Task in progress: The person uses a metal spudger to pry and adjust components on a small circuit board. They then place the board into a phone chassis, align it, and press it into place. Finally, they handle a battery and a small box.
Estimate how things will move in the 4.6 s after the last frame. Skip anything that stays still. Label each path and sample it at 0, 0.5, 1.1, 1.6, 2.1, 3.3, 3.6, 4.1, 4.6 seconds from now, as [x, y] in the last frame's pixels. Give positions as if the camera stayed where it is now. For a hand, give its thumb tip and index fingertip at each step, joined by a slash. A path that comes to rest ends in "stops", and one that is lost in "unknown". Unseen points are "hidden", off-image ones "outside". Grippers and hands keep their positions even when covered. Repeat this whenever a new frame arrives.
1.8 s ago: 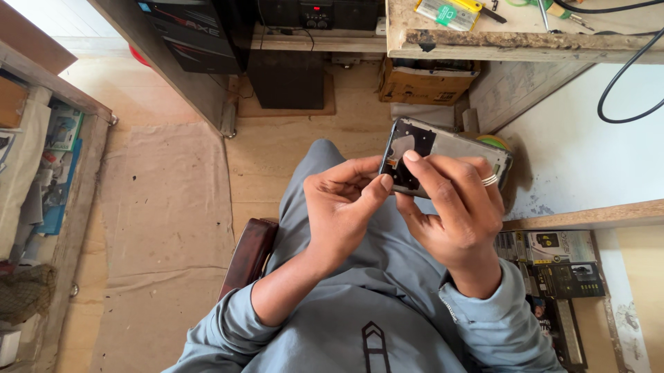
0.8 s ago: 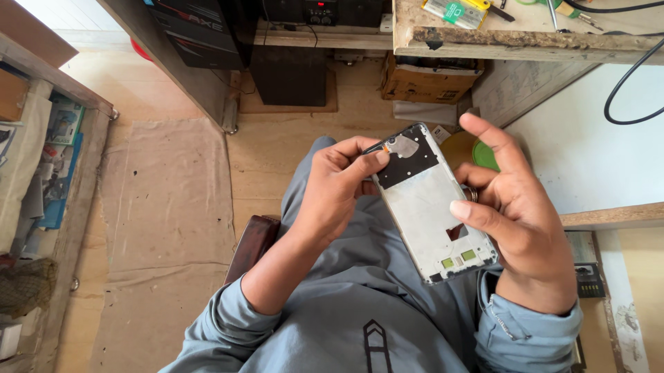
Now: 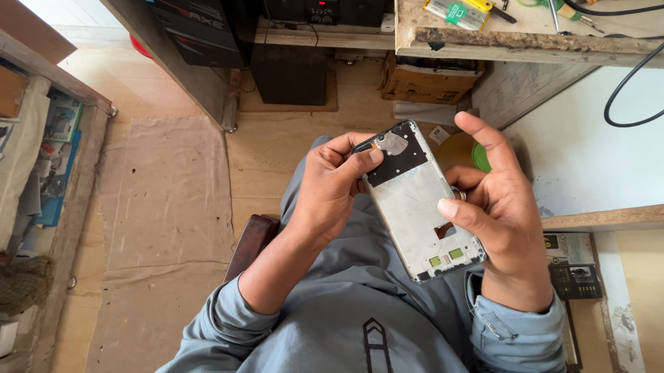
opened phone chassis: [418, 200] [416, 217] [425, 202] [433, 223] [428, 229] [428, 224] [426, 219] stops
left hand: [376, 153]/[384, 148] [396, 174]/[402, 162] [410, 167]/[403, 169] [422, 176]/[402, 184] [420, 178]/[419, 174] [426, 187]/[426, 181] [427, 186]/[426, 176] stops
right hand: [445, 206]/[461, 118] [422, 186]/[413, 170] [435, 169]/[428, 158] [445, 179]/[435, 168] [450, 185]/[438, 175] [443, 180]/[447, 170] [440, 176]/[443, 164] [439, 173]/[444, 169] [439, 173]/[443, 171]

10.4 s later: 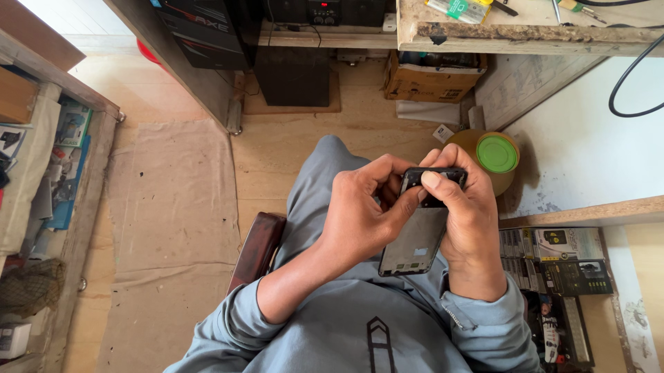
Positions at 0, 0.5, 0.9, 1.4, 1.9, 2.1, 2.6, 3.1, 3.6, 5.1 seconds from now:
right hand: [430, 177]/[439, 176] [435, 179]/[440, 177] [436, 180]/[439, 176] [434, 181]/[440, 179] [435, 183]/[437, 180] [436, 182]/[437, 178] [436, 183]/[440, 180] [438, 184]/[437, 181] [440, 187]/[439, 180] [433, 182]/[438, 179]

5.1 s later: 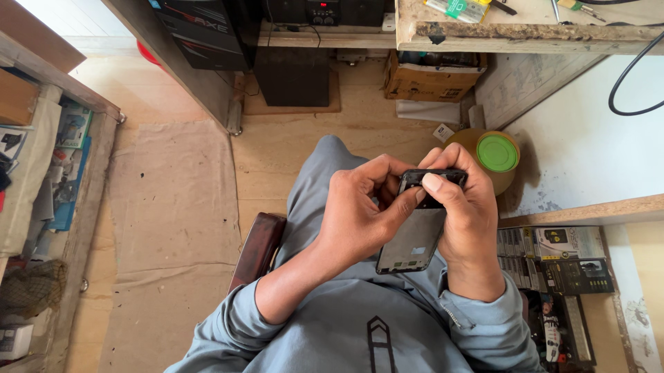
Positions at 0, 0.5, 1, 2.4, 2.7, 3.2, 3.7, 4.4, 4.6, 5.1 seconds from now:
opened phone chassis: [418, 223] [419, 223] [418, 219] [417, 220] [417, 232] [413, 241] [411, 227] stops
left hand: [423, 190]/[415, 179] [424, 190]/[417, 177] [422, 187]/[415, 176] [418, 184]/[413, 174] [414, 182]/[413, 174] [413, 185]/[413, 179] stops
right hand: [431, 179]/[437, 176] [437, 179]/[438, 177] [432, 176]/[438, 171] [437, 177]/[431, 161] [488, 160]/[472, 125] [463, 174]/[473, 168] [417, 173]/[425, 166] [407, 175]/[423, 169] [411, 176]/[424, 169] [413, 183]/[429, 178]

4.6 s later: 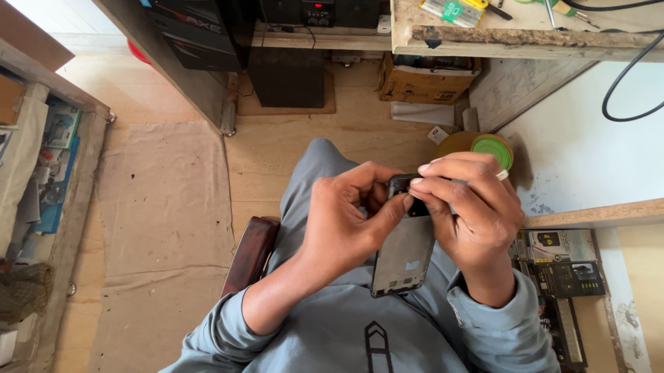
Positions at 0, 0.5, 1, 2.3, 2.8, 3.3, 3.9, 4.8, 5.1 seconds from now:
opened phone chassis: [407, 236] [406, 236] [407, 236] [403, 264] [413, 233] [413, 203] [433, 159] [417, 176] [405, 185]
left hand: [407, 200]/[402, 186] [407, 197]/[402, 184] [407, 201]/[403, 187] [409, 207]/[411, 199] [408, 196]/[411, 186] [401, 172]/[403, 168] [392, 168]/[411, 163] [383, 147]/[394, 150] [372, 153]/[384, 159]
right hand: [409, 184]/[422, 178] [411, 192]/[428, 186] [426, 180]/[440, 179] [463, 189]/[450, 178] [427, 196]/[427, 190] [420, 183]/[433, 185] [410, 176]/[411, 165] [471, 4]/outside [458, 12]/outside

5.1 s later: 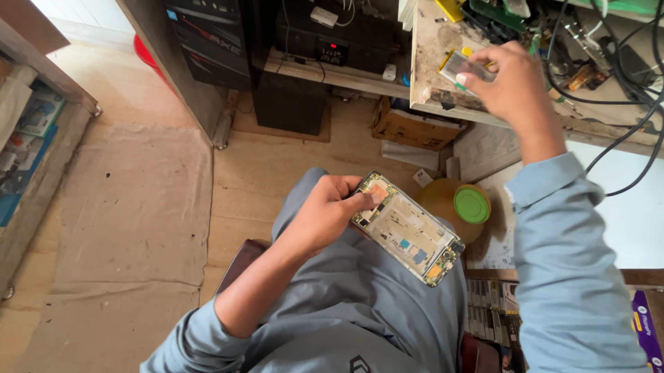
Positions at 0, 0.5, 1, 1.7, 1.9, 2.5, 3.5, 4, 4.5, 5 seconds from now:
opened phone chassis: [405, 228] [384, 202] [394, 194] [386, 202] [390, 204] [391, 207] [391, 206] [387, 203] stops
flat phone battery with yellow edges and green tab: [467, 73] [480, 54] [509, 136] [514, 178] [551, 192] [515, 191] [512, 173] [504, 169] [497, 167] [492, 152]
left hand: [378, 194]/[387, 200] [353, 170]/[365, 173] [367, 160]/[377, 167] [362, 164]/[371, 174] [363, 168]/[374, 177] [367, 168]/[375, 179] [363, 167]/[372, 175] stops
right hand: [462, 80]/[472, 60] [473, 61]/[490, 48] [519, 141]/[519, 125] [542, 175]/[516, 171] [582, 193]/[517, 171] [519, 198]/[502, 181] [489, 193]/[503, 169] [482, 194]/[495, 158] [482, 191]/[492, 157] [481, 182]/[483, 155]

